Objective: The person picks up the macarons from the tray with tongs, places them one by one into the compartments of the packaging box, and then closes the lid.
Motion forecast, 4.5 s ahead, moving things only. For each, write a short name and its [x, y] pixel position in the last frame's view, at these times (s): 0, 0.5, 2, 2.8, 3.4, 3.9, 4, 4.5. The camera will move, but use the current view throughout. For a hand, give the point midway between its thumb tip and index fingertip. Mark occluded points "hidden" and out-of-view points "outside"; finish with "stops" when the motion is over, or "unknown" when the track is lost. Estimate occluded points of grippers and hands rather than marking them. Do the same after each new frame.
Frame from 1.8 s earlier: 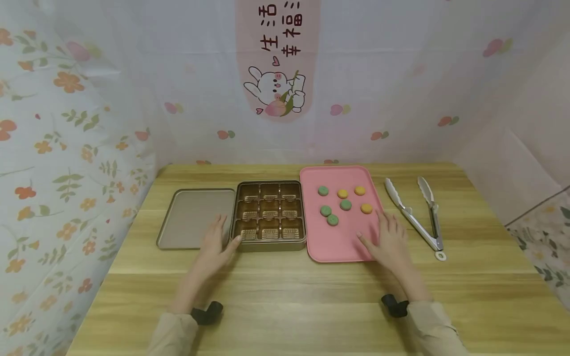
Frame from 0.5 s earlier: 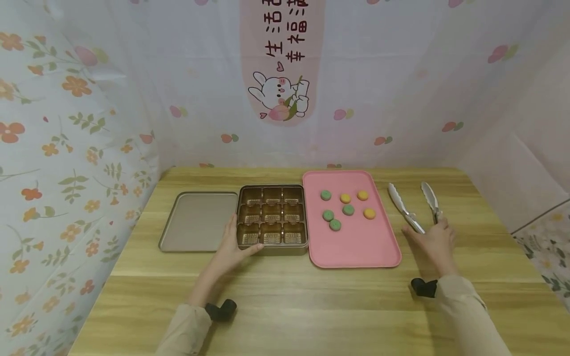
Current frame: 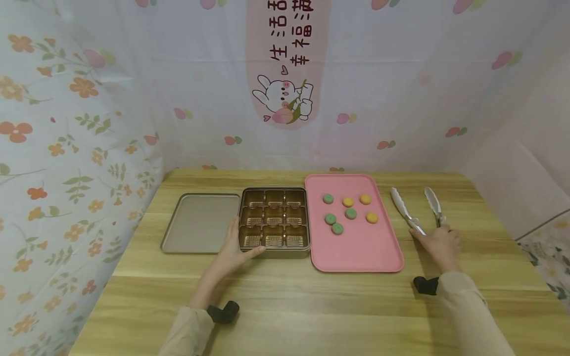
metal tongs: [427, 220] [427, 221] [424, 218] [427, 222] [427, 223] [427, 225] [421, 224] [391, 211]
yellow macaron: [371, 218] [371, 218] [371, 218] [371, 218] [377, 221] [379, 222] [375, 221] [350, 205]
right hand: [432, 234] [432, 235] [431, 222] [432, 224] [433, 226] [433, 227] [427, 226] [399, 213]

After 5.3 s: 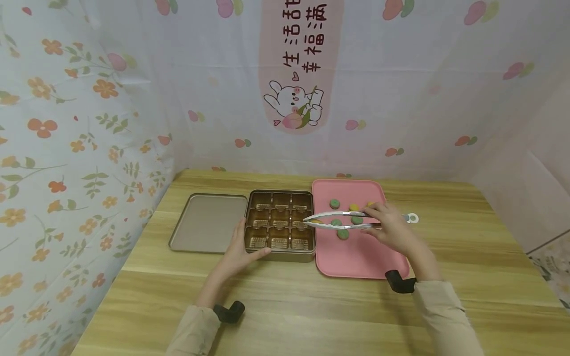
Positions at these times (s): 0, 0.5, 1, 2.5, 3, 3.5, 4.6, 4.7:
metal tongs: [354, 221] [348, 230] [356, 223] [403, 227] [404, 225] [396, 217] [339, 229] [335, 231]
yellow macaron: [316, 222] [308, 235] [303, 243] stops
yellow macaron: [371, 205] [371, 205] [371, 205] [372, 206] [374, 205] [359, 197] [297, 222] [292, 225]
right hand: [366, 221] [356, 232] [367, 225] [410, 232] [411, 230] [400, 220] [344, 234] [340, 236]

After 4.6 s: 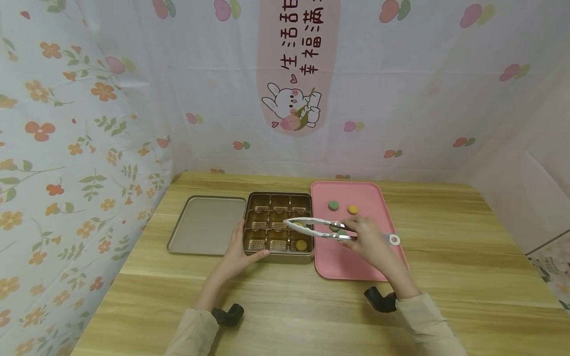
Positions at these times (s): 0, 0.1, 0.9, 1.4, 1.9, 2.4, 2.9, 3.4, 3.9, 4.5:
metal tongs: [338, 230] [333, 232] [323, 241] [335, 231] [374, 220] [400, 223] [396, 228] [395, 228] [382, 224] [360, 222]
yellow macaron: [296, 223] [291, 227] [283, 240] [279, 247] stops
yellow macaron: [353, 210] [353, 210] [353, 210] [353, 210] [353, 210] [353, 210] [353, 210] [353, 209] [338, 207] [314, 208]
right hand: [342, 236] [339, 237] [330, 244] [341, 236] [382, 225] [407, 227] [402, 232] [400, 232] [389, 227] [368, 224]

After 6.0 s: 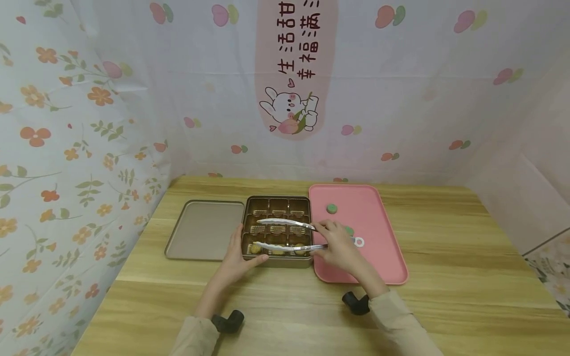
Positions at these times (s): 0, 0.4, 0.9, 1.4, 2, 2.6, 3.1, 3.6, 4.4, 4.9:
metal tongs: [307, 237] [349, 224] [373, 223] [370, 222] [370, 223] [371, 221] [366, 219] [354, 219] [361, 226] [361, 223]
green macaron: [331, 209] [331, 209] [331, 209] [331, 208] [333, 207] [334, 203] [325, 203] [318, 223] stops
right hand: [315, 239] [358, 229] [381, 226] [377, 227] [377, 229] [381, 224] [374, 222] [364, 223] [371, 228] [368, 226]

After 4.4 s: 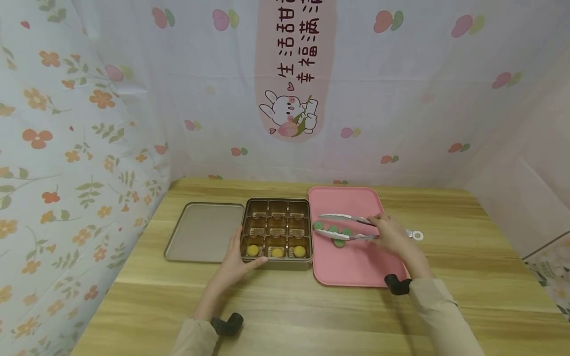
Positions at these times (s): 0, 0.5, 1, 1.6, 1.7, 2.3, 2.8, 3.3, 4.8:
metal tongs: [361, 228] [360, 225] [366, 225] [352, 224] [349, 226] [380, 231] [386, 248] [381, 245] [397, 245]
green macaron: [319, 225] [318, 226] [321, 218] [304, 220] [302, 224] [298, 233] stops
right hand: [371, 231] [368, 229] [375, 228] [360, 228] [357, 230] [388, 234] [394, 253] [389, 249] [402, 251]

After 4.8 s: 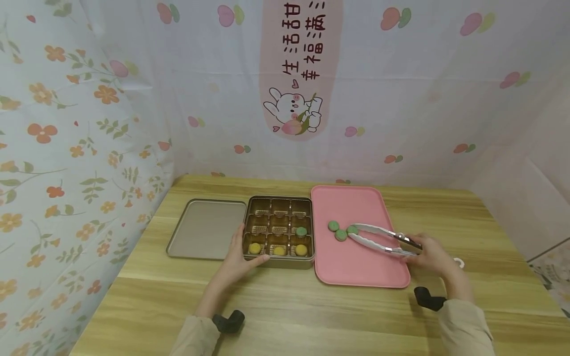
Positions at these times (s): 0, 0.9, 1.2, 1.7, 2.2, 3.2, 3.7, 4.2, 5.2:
metal tongs: [400, 245] [373, 233] [357, 231] [335, 225] [329, 224] [387, 243] [388, 247] [380, 238] [330, 225]
green macaron: [353, 230] [326, 221] [310, 223] [288, 222] [280, 231] stops
green macaron: [341, 234] [341, 234] [341, 234] [341, 234] [341, 234] [341, 234] [338, 235] [329, 226] [282, 221]
right hand: [406, 251] [384, 235] [369, 233] [341, 229] [337, 226] [396, 247] [397, 251] [391, 241] [339, 227]

